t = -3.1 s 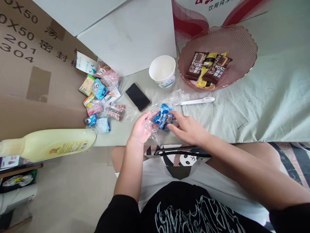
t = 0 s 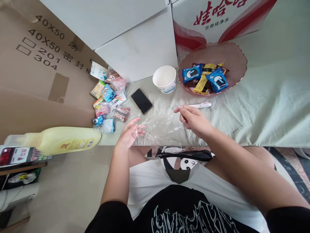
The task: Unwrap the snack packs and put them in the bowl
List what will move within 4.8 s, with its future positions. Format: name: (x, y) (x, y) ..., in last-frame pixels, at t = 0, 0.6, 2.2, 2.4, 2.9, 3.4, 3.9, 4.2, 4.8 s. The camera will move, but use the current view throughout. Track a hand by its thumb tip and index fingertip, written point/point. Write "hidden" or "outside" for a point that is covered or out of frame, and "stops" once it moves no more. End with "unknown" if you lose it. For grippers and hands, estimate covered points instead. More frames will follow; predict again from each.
clear plastic wrap: (160, 128) (160, 118) (153, 123) (150, 121) (159, 127) (158, 128) (160, 125) (159, 126) (154, 124)
left hand: (140, 124)/(141, 120) (130, 120)/(132, 124) (130, 123)/(131, 127) (123, 116)/(126, 121) (134, 125)/(132, 115) unknown
right hand: (176, 107)/(175, 112) (183, 105)/(184, 98) (178, 115)/(175, 108) (178, 109)/(179, 111) (181, 103)/(184, 113) (174, 114)/(177, 110) (177, 104)/(181, 110) (174, 110)/(180, 109) (171, 122)/(167, 120)

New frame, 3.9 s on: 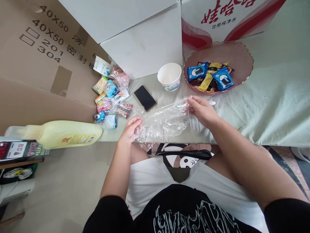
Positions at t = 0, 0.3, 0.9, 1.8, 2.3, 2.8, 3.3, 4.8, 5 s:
clear plastic wrap: (164, 122) (163, 123) (158, 121) (155, 128) (152, 141) (156, 148) (158, 133) (147, 131) (154, 134)
left hand: (144, 121)/(142, 122) (140, 121)/(139, 121) (145, 122)/(144, 123) (152, 133)/(150, 139) (156, 152)/(154, 159) (163, 146)/(163, 143) (172, 146)/(170, 149) (132, 104)/(140, 112) (153, 99)/(150, 102)
right hand: (183, 100)/(186, 107) (179, 106)/(185, 106) (175, 119)/(170, 117) (165, 127)/(163, 121) (166, 128)/(165, 121) (169, 116)/(164, 115) (164, 135)/(164, 119) (174, 140)/(168, 128) (169, 142)/(169, 137)

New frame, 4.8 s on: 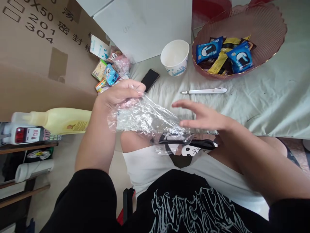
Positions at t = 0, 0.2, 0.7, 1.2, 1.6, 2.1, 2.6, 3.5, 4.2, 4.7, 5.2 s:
clear plastic wrap: (148, 118) (155, 122) (178, 92) (175, 110) (175, 111) (171, 114) (169, 111) (184, 102) (180, 50) (177, 55) (177, 55)
white utility knife: (204, 91) (204, 91) (204, 91) (204, 91) (204, 91) (204, 91) (204, 91) (204, 91) (204, 91) (204, 91) (194, 94)
left hand: (132, 89)/(140, 98) (154, 83)/(151, 86) (175, 100)/(176, 104) (168, 108)/(162, 95) (165, 106)/(165, 107) (165, 100)/(157, 95) (167, 111)/(164, 111) (185, 106)/(179, 94) (172, 52)/(176, 42) (150, 44)/(152, 43) (134, 107)/(131, 92)
right hand: (176, 128)/(170, 116) (171, 131)/(171, 126) (175, 104)/(179, 112) (183, 104)/(178, 86) (184, 102)/(184, 105) (177, 115)/(179, 112) (175, 112)/(179, 110) (178, 106)/(182, 100) (192, 88)/(190, 88) (197, 91)/(193, 90) (196, 98)/(192, 93)

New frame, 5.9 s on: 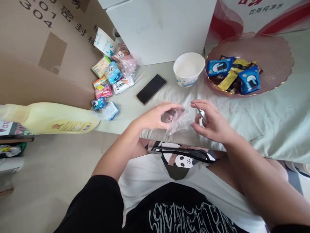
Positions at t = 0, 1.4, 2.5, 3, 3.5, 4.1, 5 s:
brown snack packs: (172, 116) (185, 120) (169, 103) (161, 98) (164, 97) (166, 97) (167, 106)
clear plastic wrap: (179, 118) (187, 111) (170, 100) (163, 95) (167, 95) (168, 96) (165, 103)
white utility knife: (202, 115) (199, 106) (196, 110) (192, 110) (189, 105) (179, 106) (205, 102)
left hand: (169, 125)/(180, 109) (191, 127)/(177, 112) (169, 105)/(164, 99) (164, 100)/(161, 93) (169, 104)/(164, 91) (171, 104)/(165, 91) (164, 105)/(159, 97)
right hand: (192, 122)/(188, 108) (190, 117)/(187, 105) (188, 109)/(183, 108) (184, 108)/(185, 103) (182, 108)/(180, 101) (179, 111)/(177, 106) (176, 122)/(173, 107)

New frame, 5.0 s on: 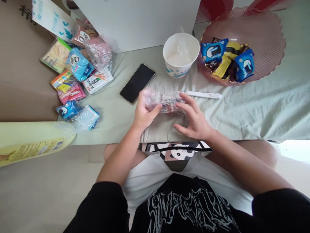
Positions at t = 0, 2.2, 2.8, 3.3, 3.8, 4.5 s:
brown snack packs: (165, 104) (175, 105) (185, 95) (269, 55) (260, 57) (260, 57)
clear plastic wrap: (162, 100) (162, 110) (169, 107) (161, 108) (168, 118) (173, 113)
left hand: (160, 103)/(152, 93) (148, 94)/(158, 95) (142, 96)/(139, 104) (134, 94)/(130, 107) (146, 101)/(141, 110) (151, 106)/(148, 94)

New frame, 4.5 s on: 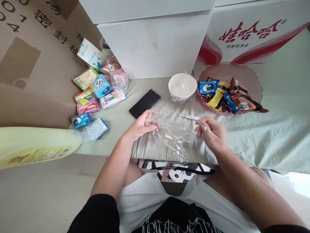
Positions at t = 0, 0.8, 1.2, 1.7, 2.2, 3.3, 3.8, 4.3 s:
clear plastic wrap: (174, 134) (170, 124) (169, 126) (168, 136) (168, 130) (171, 128) (170, 129) (168, 142)
left hand: (156, 125)/(154, 115) (152, 112)/(143, 99) (140, 109)/(136, 99) (145, 113)/(145, 109) (145, 112)/(144, 108) (149, 118)/(146, 120) (145, 107)/(140, 115) (151, 117)/(155, 121)
right hand: (199, 120)/(197, 126) (204, 117)/(214, 104) (200, 121)/(208, 108) (197, 126)/(198, 119) (200, 124)/(196, 119) (207, 119)/(206, 121) (207, 124)/(215, 113) (174, 144)/(174, 145)

